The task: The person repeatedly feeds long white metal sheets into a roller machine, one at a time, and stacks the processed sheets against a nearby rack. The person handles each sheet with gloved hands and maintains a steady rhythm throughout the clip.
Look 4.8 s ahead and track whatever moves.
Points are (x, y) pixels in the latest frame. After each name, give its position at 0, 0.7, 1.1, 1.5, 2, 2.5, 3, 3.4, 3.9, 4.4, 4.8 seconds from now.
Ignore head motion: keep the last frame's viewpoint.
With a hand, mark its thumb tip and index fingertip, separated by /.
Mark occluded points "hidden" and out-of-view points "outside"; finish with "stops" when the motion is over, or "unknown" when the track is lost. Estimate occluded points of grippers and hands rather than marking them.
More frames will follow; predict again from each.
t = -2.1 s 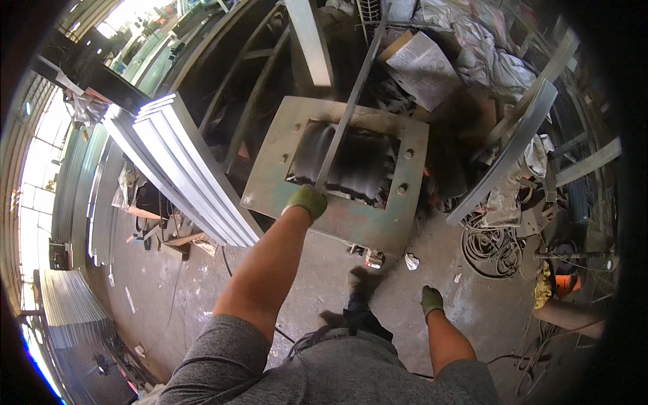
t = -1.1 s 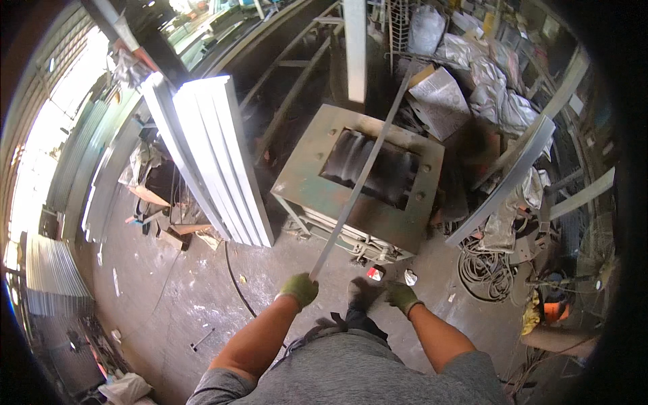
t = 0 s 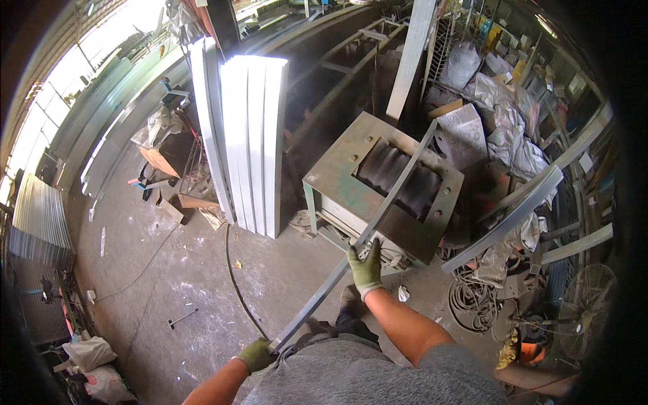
long flat silver metal bar: (364, 236) (379, 212) (386, 215) (375, 231) (356, 263) (338, 288) (344, 268) (384, 208) (414, 159) (414, 155) (414, 165)
left hand: (276, 356)/(277, 346) (330, 307)/(326, 299) (344, 278)/(333, 287) (323, 301)/(315, 309) (288, 339)/(283, 346) (252, 372)/(252, 376) (257, 361)/(253, 363) (327, 289)/(315, 290) (378, 217)/(364, 218) (373, 241)/(360, 236) (390, 226)/(374, 225)
right hand: (349, 248)/(373, 237) (378, 185)/(382, 178) (389, 178)/(392, 178) (379, 199)/(381, 193) (345, 251)/(347, 240) (302, 310)/(306, 297) (311, 296)/(314, 279) (352, 241)/(360, 222) (385, 197)/(390, 185) (378, 189)/(380, 185) (386, 185)/(389, 183)

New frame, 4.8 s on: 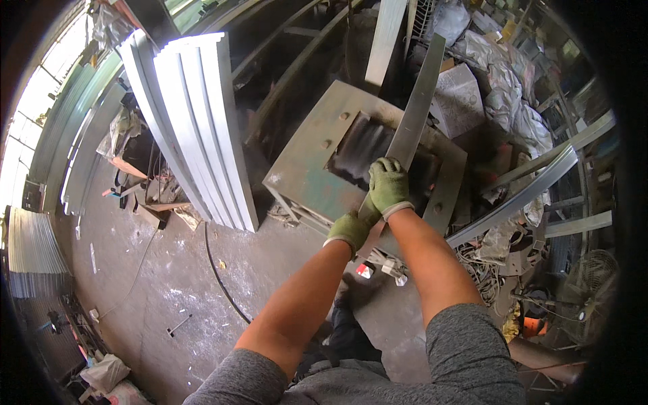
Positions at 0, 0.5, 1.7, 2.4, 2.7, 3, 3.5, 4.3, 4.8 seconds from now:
long flat silver metal bar: (405, 144) (392, 162) (393, 166) (353, 250) (329, 284) (326, 283) (355, 219) (319, 281) (339, 227)
left hand: (379, 221)/(360, 217) (337, 268)/(323, 271) (360, 248)/(341, 247) (288, 334)/(286, 340) (256, 370)/(254, 373) (246, 380)/(247, 381) (294, 347)/(285, 321) (245, 397)/(248, 386) (265, 349)/(260, 344)
right hand: (371, 173)/(375, 170) (337, 230)/(340, 226) (364, 171)/(366, 166) (300, 293)/(304, 286) (272, 352)/(268, 342) (281, 351)/(274, 340) (317, 231)/(335, 234) (251, 353)/(267, 350) (281, 274)/(285, 263)

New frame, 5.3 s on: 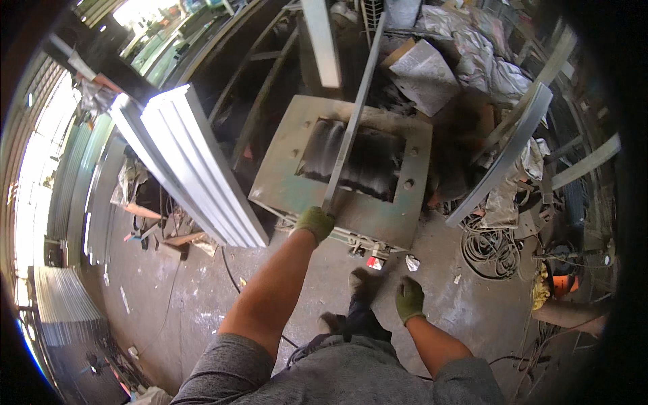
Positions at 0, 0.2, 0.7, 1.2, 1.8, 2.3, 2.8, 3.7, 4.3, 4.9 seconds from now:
long flat silver metal bar: (355, 117) (362, 101) (357, 141) (333, 250) (332, 235) (343, 219) (333, 253) (328, 285) (352, 179) (354, 194)
left hand: (331, 219)/(323, 224) (337, 196)/(328, 201) (320, 256)/(316, 260) (286, 372)/(283, 366) (294, 339)/(288, 339) (307, 307)/(305, 313) (287, 348)/(291, 351) (271, 386)/(273, 389) (323, 268)/(314, 273) (324, 298)/(317, 302)
right hand: (399, 285)/(402, 278) (423, 298)/(425, 295) (422, 249)/(424, 243) (310, 283)/(305, 273) (311, 211)/(317, 209) (327, 177)/(338, 179) (308, 245)/(319, 245) (286, 326)/(291, 322) (337, 196)/(341, 179) (336, 232)/(342, 211)

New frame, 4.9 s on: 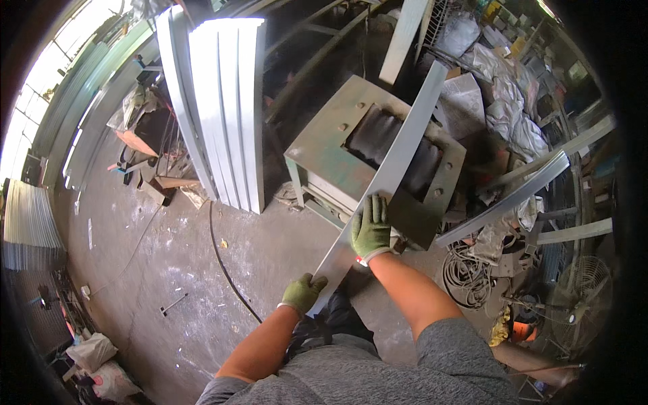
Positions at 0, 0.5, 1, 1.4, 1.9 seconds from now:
long flat silver metal bar: (384, 185) (353, 221) (396, 145) (410, 125) (401, 129)
left hand: (325, 280)/(312, 282) (285, 320)/(276, 322) (344, 218)/(334, 223) (367, 179)/(357, 183) (345, 212)/(332, 222)
right hand: (357, 216)/(369, 197) (311, 274)/(325, 251) (350, 225)/(355, 205) (377, 184)/(381, 167) (350, 220)/(355, 201)

